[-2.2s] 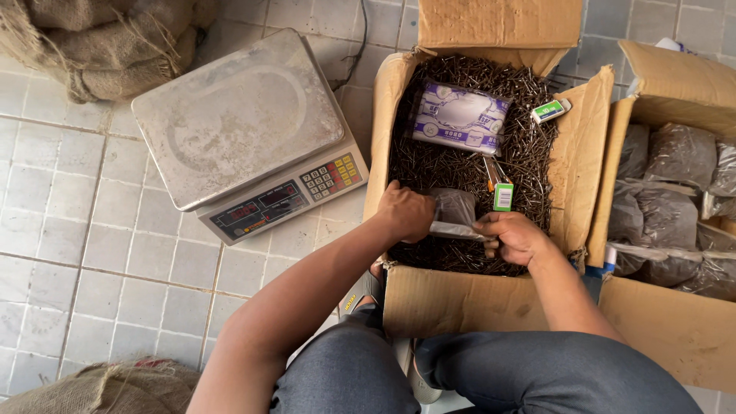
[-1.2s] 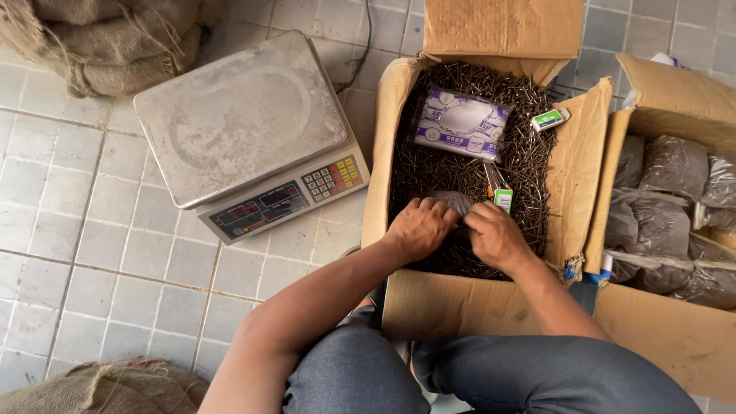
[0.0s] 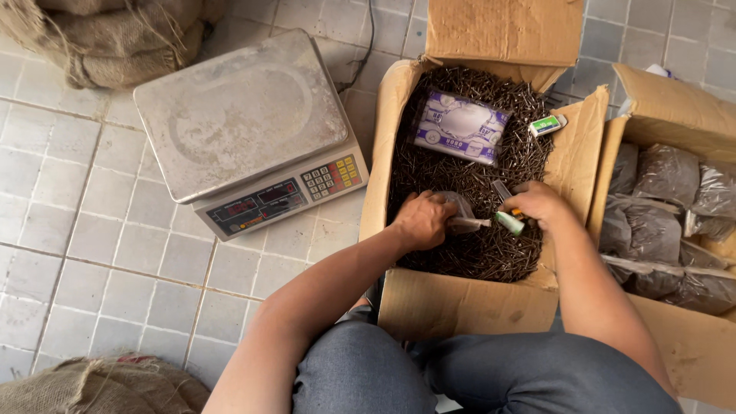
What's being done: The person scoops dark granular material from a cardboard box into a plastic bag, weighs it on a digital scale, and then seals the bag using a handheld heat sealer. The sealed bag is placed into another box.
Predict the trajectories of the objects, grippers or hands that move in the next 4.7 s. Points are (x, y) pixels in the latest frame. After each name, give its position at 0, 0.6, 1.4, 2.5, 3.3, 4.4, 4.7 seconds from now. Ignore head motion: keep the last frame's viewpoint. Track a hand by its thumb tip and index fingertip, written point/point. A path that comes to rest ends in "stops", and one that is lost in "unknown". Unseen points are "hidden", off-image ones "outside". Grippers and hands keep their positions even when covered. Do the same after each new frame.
clear bag filled with nails: (457, 212) (457, 213) (450, 210) (453, 210) (448, 203) (446, 200) (442, 197)
metal stapler with orange tips: (506, 197) (510, 212) (477, 231) (481, 222) (464, 217) (468, 206) (455, 203)
left hand: (449, 220)/(454, 215) (452, 222)/(450, 215) (448, 218)/(459, 217) (435, 212)/(430, 219) (433, 209)/(442, 211) (427, 203)/(419, 213) (428, 201)/(419, 213)
right hand: (499, 218)/(514, 198) (495, 230)/(503, 205) (462, 241)/(465, 217) (468, 235)/(473, 222) (452, 229)/(454, 213) (453, 217)/(459, 206) (435, 214)/(437, 194)

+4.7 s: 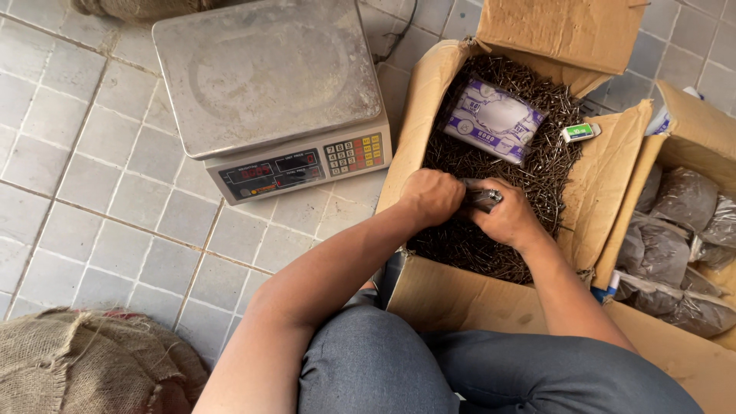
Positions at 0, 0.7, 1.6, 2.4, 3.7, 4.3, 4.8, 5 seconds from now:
clear bag filled with nails: (470, 190) (469, 192) (470, 195) (487, 203) (515, 182) (522, 186) (505, 178) (519, 174)
metal stapler with orange tips: (484, 198) (482, 199) (484, 196) (542, 192) hidden hidden hidden hidden
left hand: (455, 192)/(443, 203) (453, 193)/(443, 202) (456, 201)/(453, 199) (454, 225)/(470, 194) (518, 184)/(507, 177) (524, 187)/(514, 178) (505, 158)/(494, 164) (530, 161)/(513, 161)
right hand: (464, 206)/(468, 187) (465, 212)/(464, 195) (469, 206)/(460, 196) (525, 192)/(540, 195) (511, 190)/(514, 165) (524, 188)/(528, 173) (512, 174)/(518, 166) (521, 175)/(535, 163)

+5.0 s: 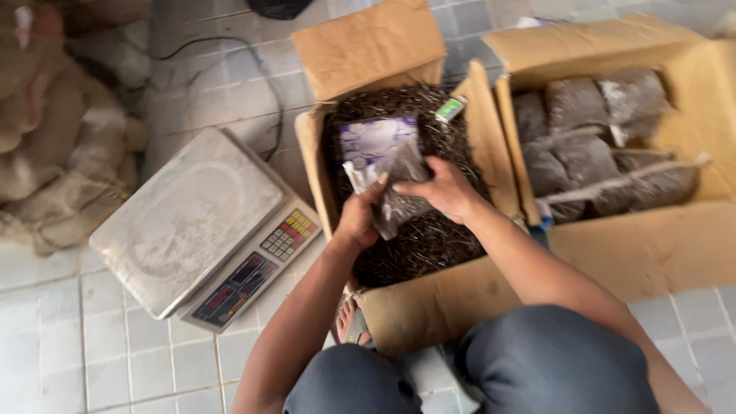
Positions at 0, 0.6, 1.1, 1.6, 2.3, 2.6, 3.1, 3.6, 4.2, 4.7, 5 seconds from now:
clear bag filled with nails: (394, 186) (523, 144) (657, 155) (633, 160) (636, 164) (633, 164) (631, 164) (644, 158) (665, 158) stops
purple and white packet of plastic bags: (378, 141) (378, 141) (378, 141) (378, 141) (378, 141) (378, 141) (378, 141) (378, 141) (378, 141) (411, 114) (378, 158)
left hand: (394, 173)/(392, 176) (581, 146)/(547, 134) (679, 140)/(652, 123) (637, 151)/(641, 128) (636, 152)/(644, 134) (632, 153)/(641, 136) (632, 151)/(638, 137) (634, 144)/(640, 136) (515, 102)/(511, 98) (373, 112)/(377, 113) (348, 149)/(343, 141)
right hand: (383, 192)/(403, 170) (521, 156)/(536, 146) (662, 147)/(671, 167) (640, 170)/(639, 171) (651, 171)/(651, 164) (649, 173)/(649, 162) (635, 174)/(651, 159) (620, 165)/(644, 147) (504, 135)/(525, 103) (385, 152)/(403, 125) (384, 133)/(385, 131)

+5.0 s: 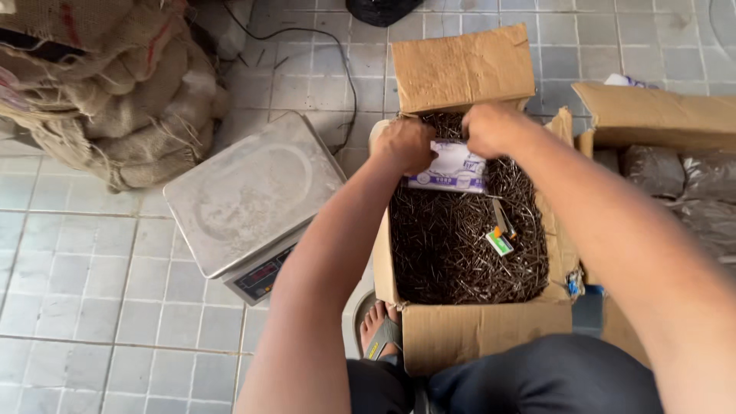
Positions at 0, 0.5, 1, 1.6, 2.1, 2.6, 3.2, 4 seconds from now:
purple and white packet of plastic bags: (449, 167) (449, 149) (459, 193) (462, 191) (464, 192) (452, 189) (457, 174) (456, 129)
left hand: (432, 156)/(427, 146) (421, 178)/(420, 180) (412, 181)/(419, 183) (420, 191)/(423, 192) (425, 195)/(424, 193) (446, 200)/(449, 173) (447, 184)/(439, 167) (472, 155)/(458, 139)
right hand: (474, 149)/(473, 146) (456, 175)/(450, 172) (443, 202)/(455, 193) (452, 196)/(460, 193) (454, 212)/(454, 210) (458, 188)/(456, 185) (446, 165)/(447, 159) (477, 112)/(477, 110)

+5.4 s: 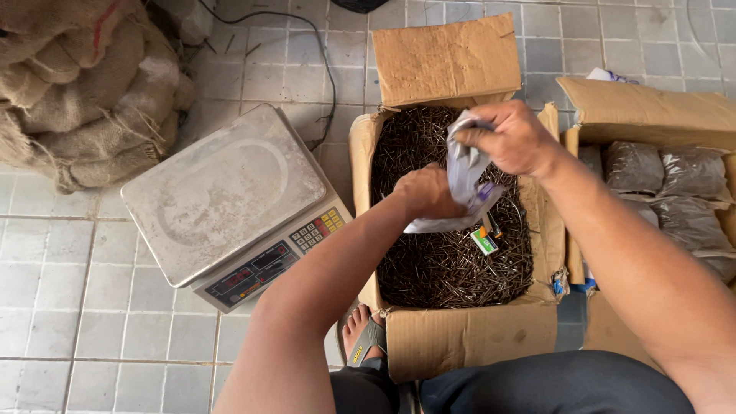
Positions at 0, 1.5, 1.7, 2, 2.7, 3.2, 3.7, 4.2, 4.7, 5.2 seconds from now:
purple and white packet of plastic bags: (454, 213) (419, 218) (425, 189) (434, 165) (452, 218) stops
empty clear plastic bag: (466, 161) hidden (529, 73) (499, 107) (471, 130) (449, 141) (429, 104) (453, 145) (460, 163) (456, 162)
left hand: (475, 208)/(453, 192) (412, 219)/(413, 208) (423, 185)/(418, 177) (435, 161)/(430, 125) (440, 106)/(454, 112) (449, 156)/(449, 164) (433, 98)/(446, 107) (456, 124)/(446, 106) (466, 128)/(470, 110) (473, 141)/(450, 109)

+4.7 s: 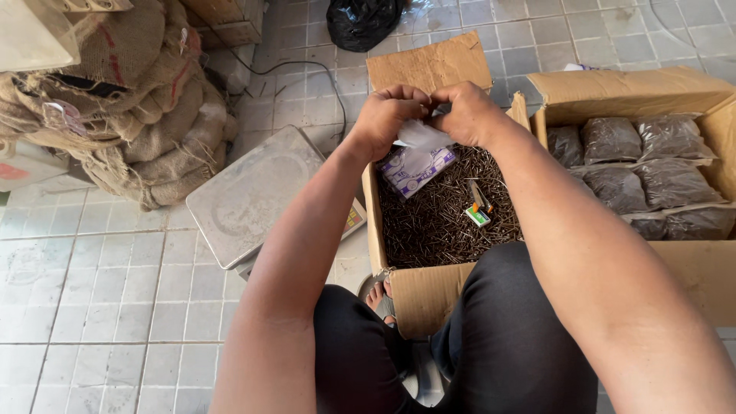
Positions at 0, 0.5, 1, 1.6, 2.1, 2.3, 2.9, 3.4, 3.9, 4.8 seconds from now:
empty clear plastic bag: (422, 135) (421, 135) (419, 115) (424, 141) (420, 128) (424, 133) (411, 127) (418, 131) (422, 139) (418, 171)
left hand: (422, 108)/(424, 96) (430, 118)/(414, 100) (405, 116)/(413, 112) (439, 122)/(434, 117) (415, 134)/(417, 120) (404, 132)/(416, 112) (410, 110)/(410, 101) (391, 133)/(404, 133) (415, 127)/(420, 117) (406, 177)/(409, 171)
right hand: (428, 121)/(422, 117) (425, 136)/(418, 141) (433, 135)/(424, 129) (432, 163)/(436, 151) (433, 150)/(428, 144) (435, 154)/(427, 142) (428, 150)/(414, 128) (439, 133)/(446, 131) (451, 149)/(450, 146) (423, 178)/(426, 175)

